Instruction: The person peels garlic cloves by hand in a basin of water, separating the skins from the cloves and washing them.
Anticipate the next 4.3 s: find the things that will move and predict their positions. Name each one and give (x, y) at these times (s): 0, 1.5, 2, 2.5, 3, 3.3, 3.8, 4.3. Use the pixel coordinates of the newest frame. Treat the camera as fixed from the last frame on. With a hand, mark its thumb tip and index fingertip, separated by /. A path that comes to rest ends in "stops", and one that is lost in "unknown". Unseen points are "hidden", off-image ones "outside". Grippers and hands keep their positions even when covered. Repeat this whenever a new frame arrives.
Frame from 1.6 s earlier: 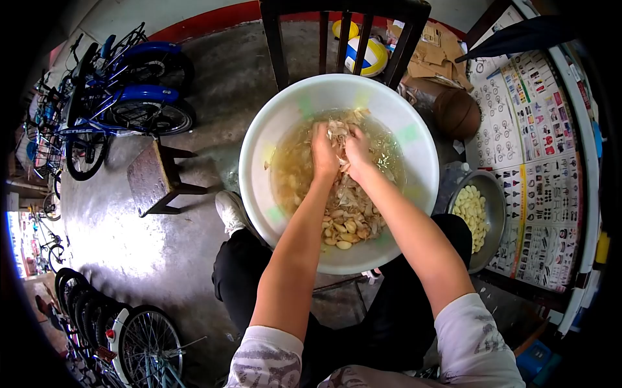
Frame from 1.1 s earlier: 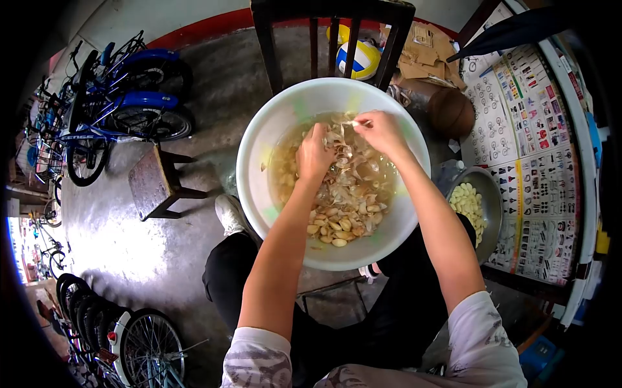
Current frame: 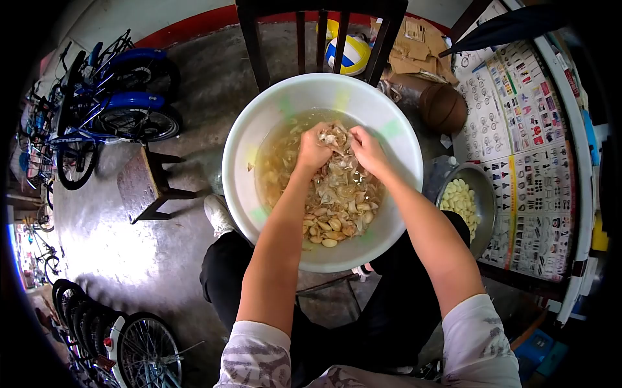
white peeled garlic clove: hidden (348, 129) (331, 130) (336, 128) (342, 126) (339, 128) (344, 128) (346, 126)
left hand: (333, 141)/(334, 127) (325, 159)/(310, 134) (314, 151)/(317, 128) (322, 159)/(325, 137) (334, 160)/(328, 132) (323, 154)/(330, 135) (323, 143)/(325, 136) (319, 143)/(325, 134)
right hand: (351, 138)/(351, 132) (348, 133)/(347, 131) (332, 132)/(332, 130) (337, 130)/(338, 128) (343, 129)/(343, 125) (341, 133)/(338, 133) (343, 130)/(342, 132) (348, 129)/(344, 128)

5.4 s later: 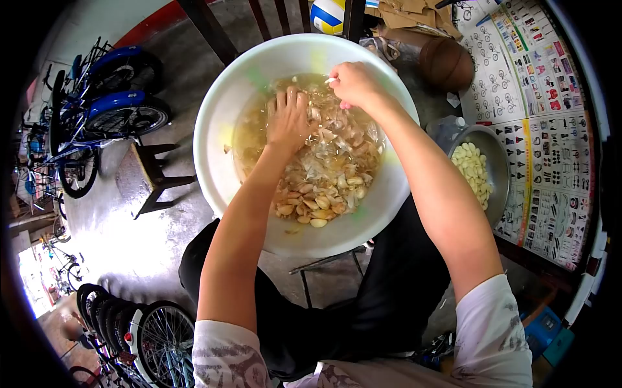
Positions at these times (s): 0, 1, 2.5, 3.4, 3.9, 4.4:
garlic clove: hidden (291, 83) (283, 91) (278, 83) (281, 75) (287, 78)
left hand: (313, 120)/(298, 92) (297, 93)/(292, 77) (283, 98)/(296, 91) (277, 85)/(280, 79) (274, 78)/(281, 73) (277, 74)/(287, 74)
right hand: (334, 86)/(334, 85) (298, 83)/(295, 79) (291, 92)/(296, 87) (288, 90)/(286, 73) (283, 84)/(284, 72) (292, 83)/(293, 74)

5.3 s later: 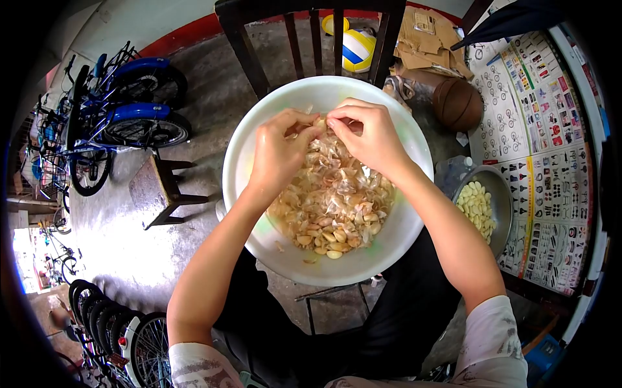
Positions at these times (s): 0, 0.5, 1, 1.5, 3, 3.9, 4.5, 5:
garlic clove: (321, 121) (318, 124) (306, 118) (303, 117) (309, 141) (293, 129) (302, 151) (302, 161)
left hand: (314, 131)/(313, 120) (313, 134)/(312, 123) (304, 118)/(309, 113) (297, 118)/(298, 105) (307, 146)/(305, 119) (292, 131)/(289, 112) (299, 152)/(297, 120) (299, 164)/(303, 136)
right hand: (330, 122)/(329, 120) (327, 125)/(326, 123) (323, 126)/(324, 124) (328, 123)/(325, 113) (320, 143)/(315, 136) (314, 151)/(312, 147) (314, 156)/(305, 143) (313, 166)/(314, 159)

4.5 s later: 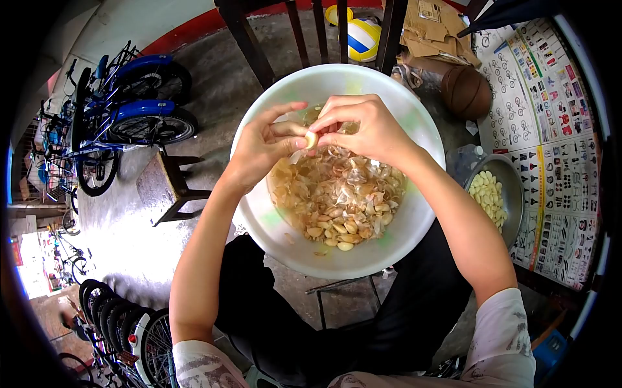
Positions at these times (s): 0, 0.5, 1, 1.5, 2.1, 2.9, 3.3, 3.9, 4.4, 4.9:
garlic clove: (310, 140) (310, 151) (305, 130) (297, 121) (308, 128) (527, 186) hidden hidden hidden hidden
left hand: (306, 141)/(303, 109) (307, 154)/(310, 125) (302, 133)/(300, 113) (298, 125)/(301, 117) (310, 135)/(306, 117) (302, 131)/(302, 123) (294, 150)/(302, 127) (295, 164)/(303, 141) (294, 179)/(297, 156) (305, 165)/(318, 132)
right hand: (322, 145)/(312, 131) (321, 155)/(322, 148) (321, 151)/(320, 136) (322, 140)/(320, 132) (316, 132)/(311, 126) (534, 171)/(524, 175) (463, 165)/(461, 139) (327, 155)/(328, 151) (344, 173)/(336, 145) (342, 160)/(325, 139)

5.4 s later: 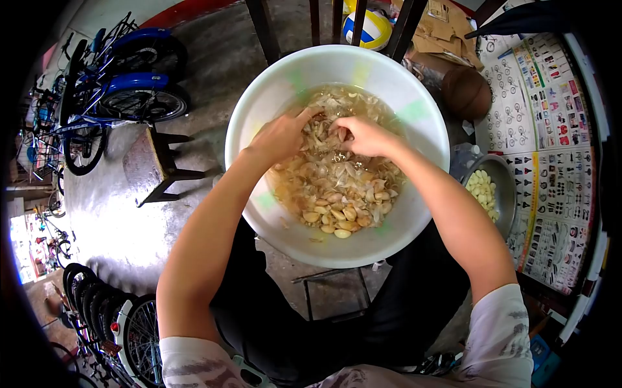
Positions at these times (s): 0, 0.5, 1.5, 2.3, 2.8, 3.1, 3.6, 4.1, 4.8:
garlic clove: hidden hidden (310, 158) (303, 135) (308, 128) (306, 133) (298, 132) (301, 125) (306, 115)
left hand: (300, 138)/(313, 118) (285, 138)/(296, 128) (288, 157)/(289, 144) (296, 133)/(297, 129) (301, 133)/(304, 125) (302, 142)/(305, 127) (296, 138)/(297, 127) (287, 121)/(288, 129) (299, 123)/(295, 117)
right hand: (339, 150)/(330, 133) (332, 164)/(317, 145) (313, 161)/(302, 150) (336, 163)/(330, 144) (314, 129)/(315, 126) (320, 132)/(322, 131) (362, 141)/(353, 137) (329, 129)/(324, 130) (313, 119)/(307, 119)

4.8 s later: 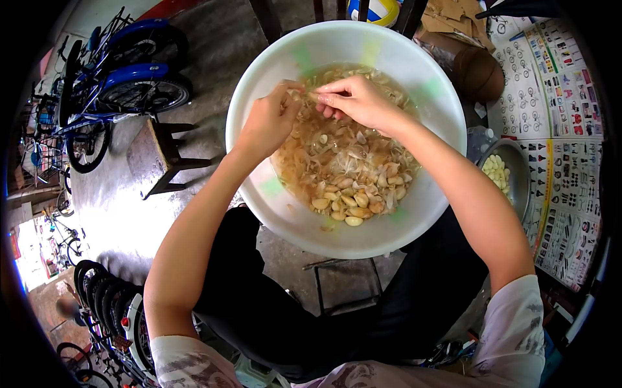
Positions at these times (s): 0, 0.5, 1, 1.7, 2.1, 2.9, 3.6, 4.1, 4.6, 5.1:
garlic clove: (312, 95) (311, 92) (310, 85) (311, 98) (316, 104) (323, 106) (322, 104) (307, 87) (308, 100) (314, 87)
left hand: (304, 103)/(300, 98) (311, 102)/(310, 91) (306, 91)/(301, 86) (315, 108)/(307, 98) (318, 115)/(312, 105) (330, 122)/(315, 112) (325, 121)/(317, 111) (311, 92)/(311, 88) (319, 107)/(296, 101) (318, 98)/(316, 87)
right hand: (320, 99)/(314, 99) (317, 95)/(309, 88) (321, 83)/(315, 82) (319, 92)/(317, 87) (330, 103)/(328, 101) (334, 105)/(323, 95) (329, 107)/(329, 103) (336, 96)/(339, 88) (314, 105)/(312, 99) (323, 88)/(317, 83)

